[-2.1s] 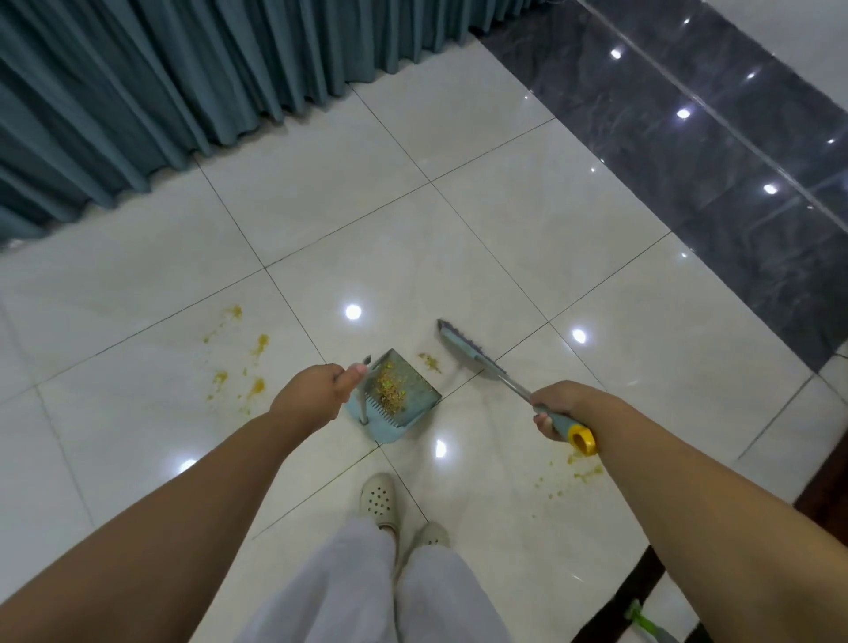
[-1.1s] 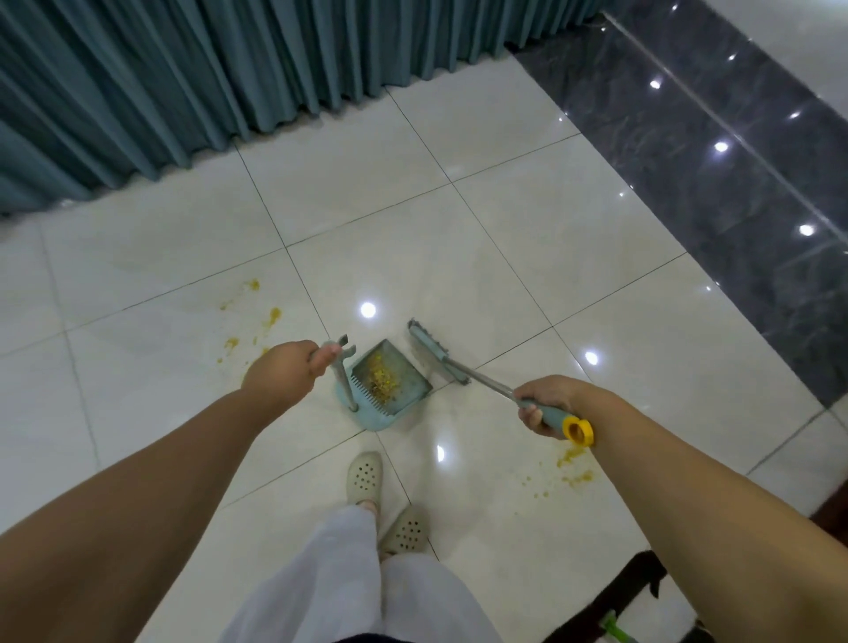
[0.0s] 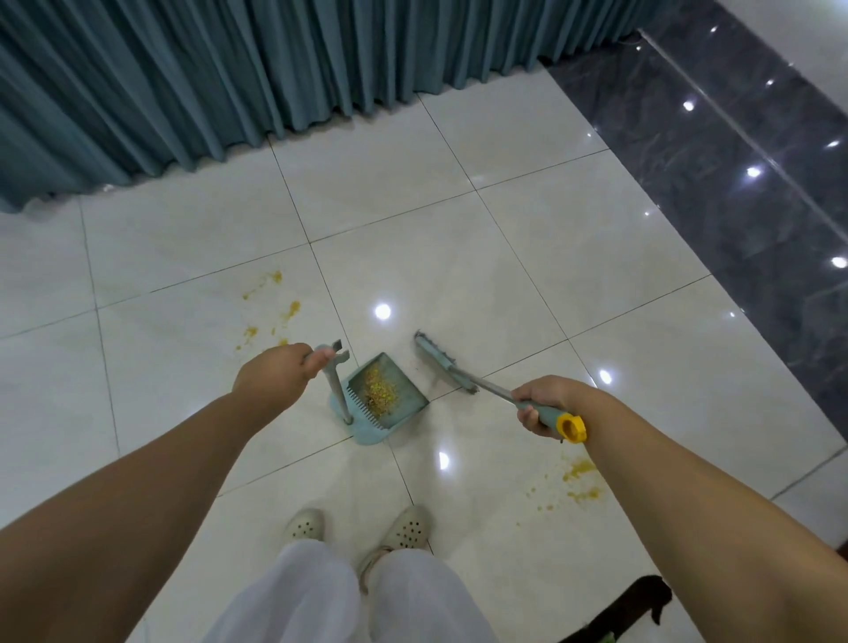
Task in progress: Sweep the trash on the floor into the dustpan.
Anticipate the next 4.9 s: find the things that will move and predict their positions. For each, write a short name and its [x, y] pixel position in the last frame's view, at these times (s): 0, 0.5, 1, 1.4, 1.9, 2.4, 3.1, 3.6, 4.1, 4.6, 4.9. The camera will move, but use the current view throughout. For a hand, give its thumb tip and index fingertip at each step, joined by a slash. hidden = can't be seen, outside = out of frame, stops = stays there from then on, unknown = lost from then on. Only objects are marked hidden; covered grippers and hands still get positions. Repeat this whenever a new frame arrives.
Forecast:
teal broom with yellow handle tip: [484, 383] [426, 409] [401, 429] [370, 444] [313, 457] [318, 429] [308, 374] [327, 406] [253, 492] [180, 623] [192, 634]
teal long-handled dustpan: [376, 398] [336, 401] [292, 420] [240, 437] [212, 443] [178, 436] [157, 411] [160, 448] [63, 534] outside outside
yellow food scraps: [379, 391] [338, 393] [294, 416] [243, 431] [216, 437] [181, 429] [158, 404] [160, 442] [65, 525] outside outside
left hand: [326, 345]/[305, 376] [292, 345]/[273, 373] [252, 365]/[231, 395] [198, 378]/[177, 405] [176, 385]/[156, 414] [133, 379]/[111, 411] [93, 373]/[88, 414] [75, 422]/[63, 467] [1, 492]/outside outside outside
right hand: [514, 400]/[518, 409] [459, 430]/[460, 439] [438, 453]/[439, 465] [390, 467]/[390, 475] [353, 488]/[355, 497] [342, 459]/[343, 467] [333, 389]/[331, 397] [353, 427]/[355, 438] [279, 529]/[274, 549] outside outside

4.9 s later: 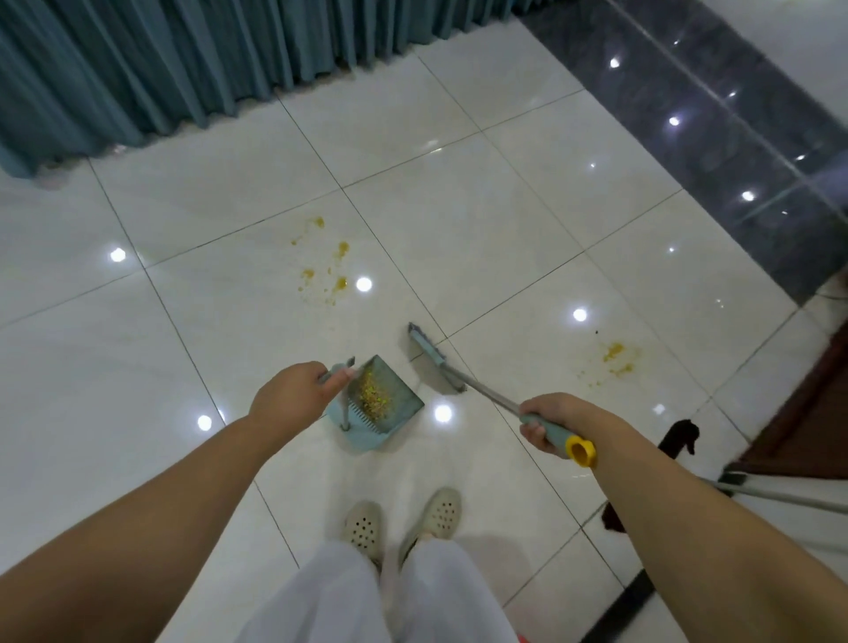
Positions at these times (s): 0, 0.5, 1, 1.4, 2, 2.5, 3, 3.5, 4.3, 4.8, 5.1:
teal broom with yellow handle tip: [484, 390] [475, 423] [489, 415] [460, 445] [485, 452] [579, 454] [636, 391] [699, 309] [727, 249] [710, 243] [715, 234]
teal long-handled dustpan: [372, 403] [390, 409] [387, 425] [363, 444] [379, 444] [437, 404] [533, 334] [612, 262] [655, 211] [659, 195] [656, 194]
yellow food scraps: [374, 398] [393, 403] [388, 420] [365, 438] [380, 440] [438, 398] [537, 330] [615, 257] [656, 208] [659, 193] [657, 191]
left hand: [350, 366]/[319, 397] [364, 372]/[329, 400] [346, 386]/[314, 416] [327, 402]/[294, 435] [357, 399]/[322, 429] [419, 354]/[391, 376] [522, 268]/[485, 298] [595, 207]/[563, 235] [654, 177]/[617, 195] [652, 173]/[630, 180] [651, 170]/[628, 178]
right hand: [522, 416]/[523, 425] [499, 448]/[503, 458] [530, 439]/[532, 447] [485, 465]/[488, 475] [510, 480]/[514, 488] [592, 463]/[595, 471] [654, 404]/[661, 410] [714, 328]/[720, 332] [734, 274]/[740, 275] [717, 266]/[719, 267] [729, 257]/[729, 255]

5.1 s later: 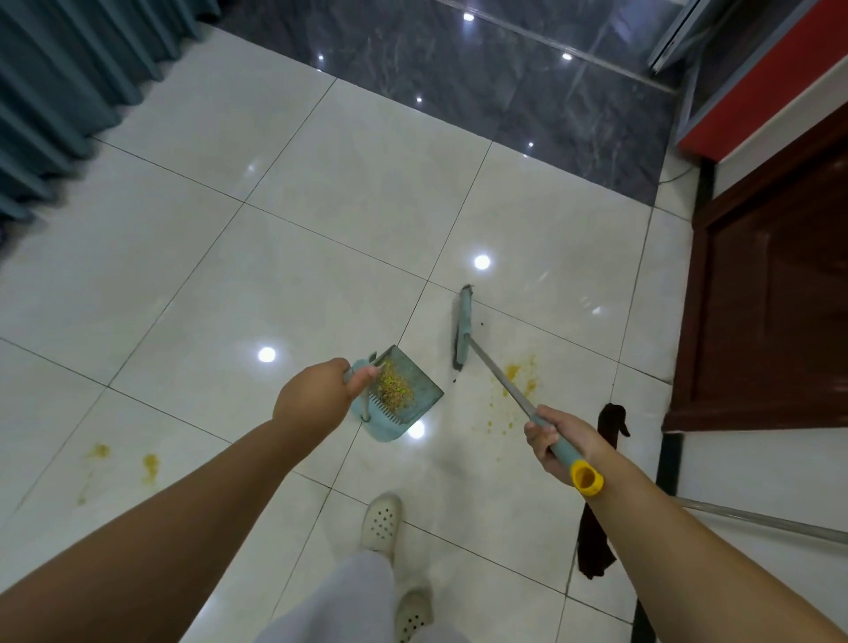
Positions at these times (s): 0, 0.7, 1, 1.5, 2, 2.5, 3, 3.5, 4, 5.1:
teal broom with yellow handle tip: [504, 379] [523, 375] [532, 351] [551, 321] [534, 383] [537, 387] [484, 455] [460, 465] [427, 484] [475, 223]
teal long-handled dustpan: [394, 394] [398, 394] [412, 388] [457, 386] [474, 401] [454, 433] [391, 487] [345, 526] [320, 539] [321, 275]
yellow food scraps: [394, 388] [395, 392] [411, 384] [456, 381] [474, 397] [454, 426] [393, 478] [344, 518] [319, 532] [317, 271]
left hand: [369, 363]/[344, 393] [383, 366]/[353, 396] [392, 358]/[362, 389] [425, 365]/[399, 396] [441, 367]/[407, 396] [412, 400]/[386, 436] [355, 450]/[334, 489] [301, 492]/[279, 534] [279, 497]/[254, 544] [264, 288]/[267, 330]
right hand: [534, 406]/[530, 421] [546, 404]/[544, 415] [552, 379]/[553, 388] [571, 339]/[572, 350] [559, 397]/[568, 404] [570, 396]/[578, 409] [532, 451]/[542, 473] [489, 479]/[492, 489] [464, 485]/[469, 501] [491, 232]/[496, 232]

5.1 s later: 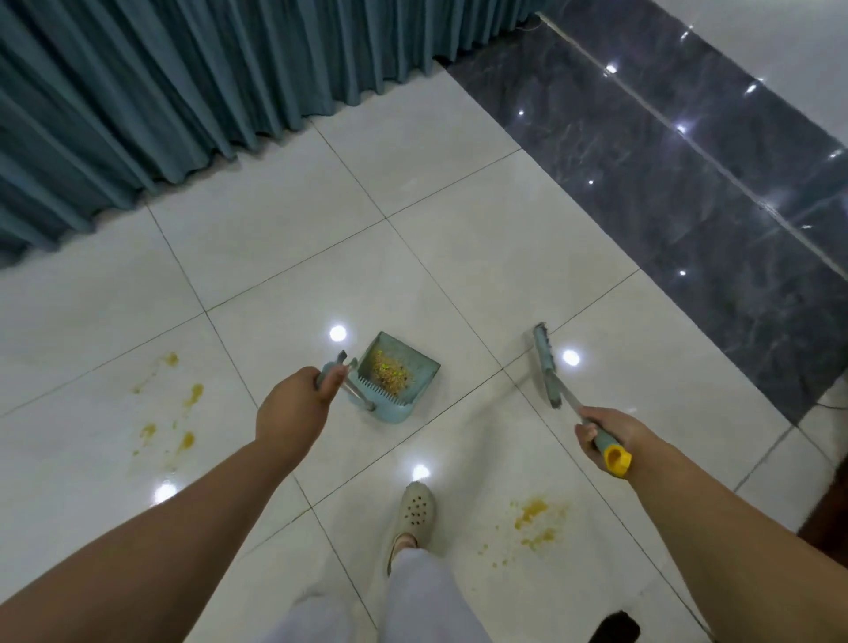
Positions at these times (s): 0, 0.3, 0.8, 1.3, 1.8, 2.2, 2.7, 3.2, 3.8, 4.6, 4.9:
teal broom with yellow handle tip: [567, 395] [524, 346] [406, 345] [286, 441] [181, 601] outside outside outside outside outside outside
teal long-handled dustpan: [391, 377] [375, 349] [282, 387] [132, 516] outside outside outside outside outside outside outside
yellow food scraps: [390, 371] [375, 343] [280, 381] [129, 511] outside outside outside outside outside outside outside
left hand: [337, 366]/[318, 402] [319, 347]/[304, 384] [215, 401]/[205, 446] [25, 550]/[27, 602] outside outside outside outside outside outside outside
right hand: [579, 413]/[584, 419] [536, 355]/[534, 360] [416, 360]/[413, 359] [303, 459]/[301, 464] [202, 628]/outside outside outside outside outside outside outside

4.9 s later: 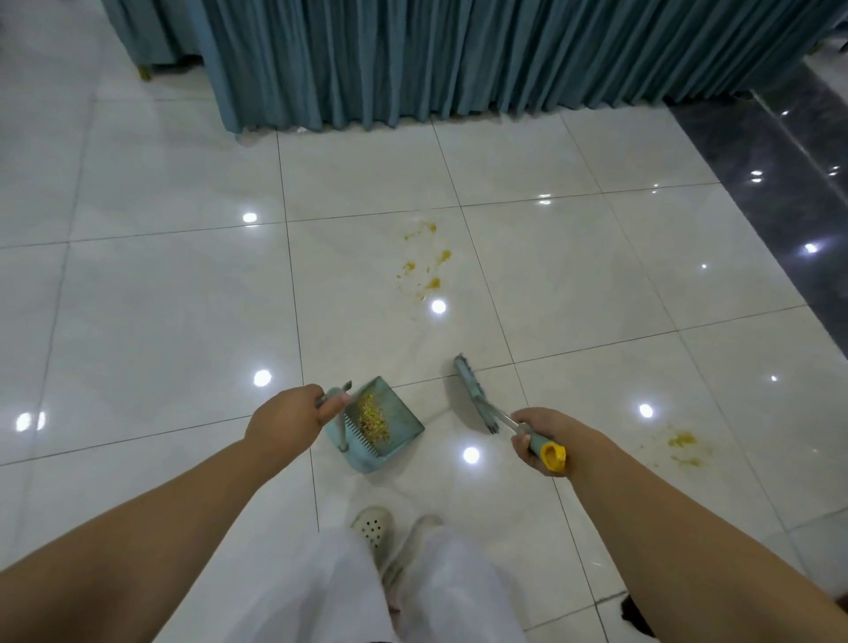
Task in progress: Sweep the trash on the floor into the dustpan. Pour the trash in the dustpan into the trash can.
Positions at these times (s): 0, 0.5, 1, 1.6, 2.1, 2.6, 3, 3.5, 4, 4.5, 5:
teal broom with yellow handle tip: [501, 416] [465, 431] [555, 396] [626, 391] [592, 435] [498, 606] outside outside outside outside outside
teal long-handled dustpan: [371, 424] [393, 424] [457, 420] [549, 330] [547, 328] [510, 420] [409, 493] [385, 562] [377, 604] [323, 622] outside
yellow food scraps: [372, 420] [400, 419] [457, 416] [551, 326] [550, 326] [515, 421] [415, 499] [383, 573] [370, 618] [311, 623] [312, 634]
left hand: [343, 392]/[312, 419] [358, 397]/[342, 433] [435, 362]/[408, 400] [546, 293]/[509, 311] [554, 282]/[508, 288] [533, 375]/[489, 357] [454, 434]/[431, 392] [391, 519]/[436, 476] [320, 518]/[374, 494] [294, 485]/[359, 498] [342, 458]/[375, 478]
right hand: [511, 424]/[514, 431] [491, 439]/[497, 445] [574, 404]/[577, 408] [645, 399]/[640, 406] [595, 461]/[589, 461] [463, 629]/[453, 637] outside outside [14, 632]/[36, 642] outside outside

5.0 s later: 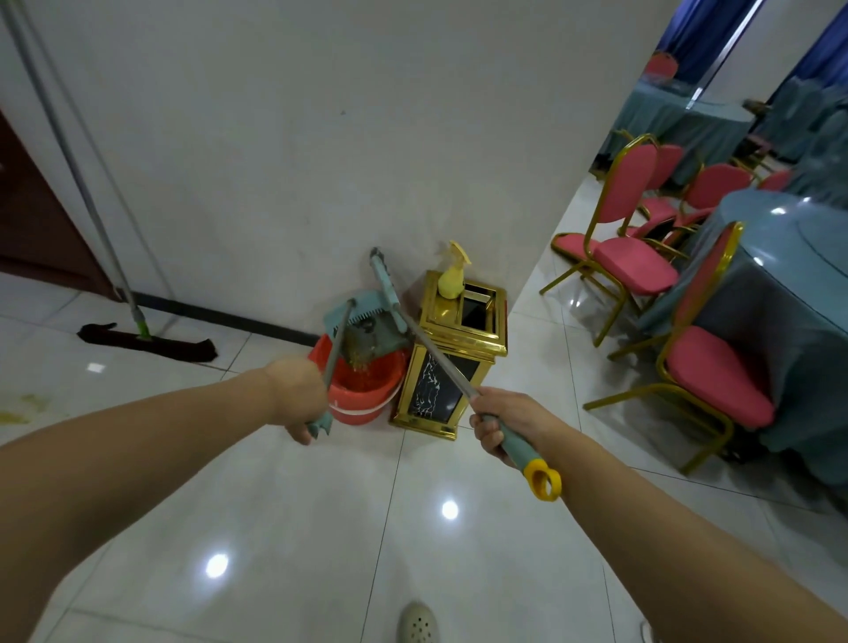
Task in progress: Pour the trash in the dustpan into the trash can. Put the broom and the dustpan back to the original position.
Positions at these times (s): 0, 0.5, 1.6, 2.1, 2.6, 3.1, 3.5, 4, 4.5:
teal broom with yellow handle tip: [447, 367] [452, 373] [432, 381] [395, 376] [257, 407] [197, 419] [224, 368] [242, 329] [267, 322]
teal long-handled dustpan: [362, 331] [352, 330] [336, 363] [270, 386] [177, 485] [130, 491] [215, 412] [245, 363] [266, 354]
left hand: [308, 436]/[295, 414] [305, 442]/[294, 422] [331, 443]/[306, 424] [243, 354]/[210, 390] [64, 415]/[74, 474] [82, 428]/[90, 480] [186, 384]/[210, 414] [253, 353]/[273, 367] [290, 342]/[301, 358]
right hand: [466, 405]/[461, 401] [471, 406]/[466, 408] [455, 415]/[453, 419] [417, 409]/[415, 412] [290, 411]/[283, 419] [226, 408]/[220, 411] [246, 354]/[244, 354] [253, 318]/[257, 322] [278, 315]/[287, 327]

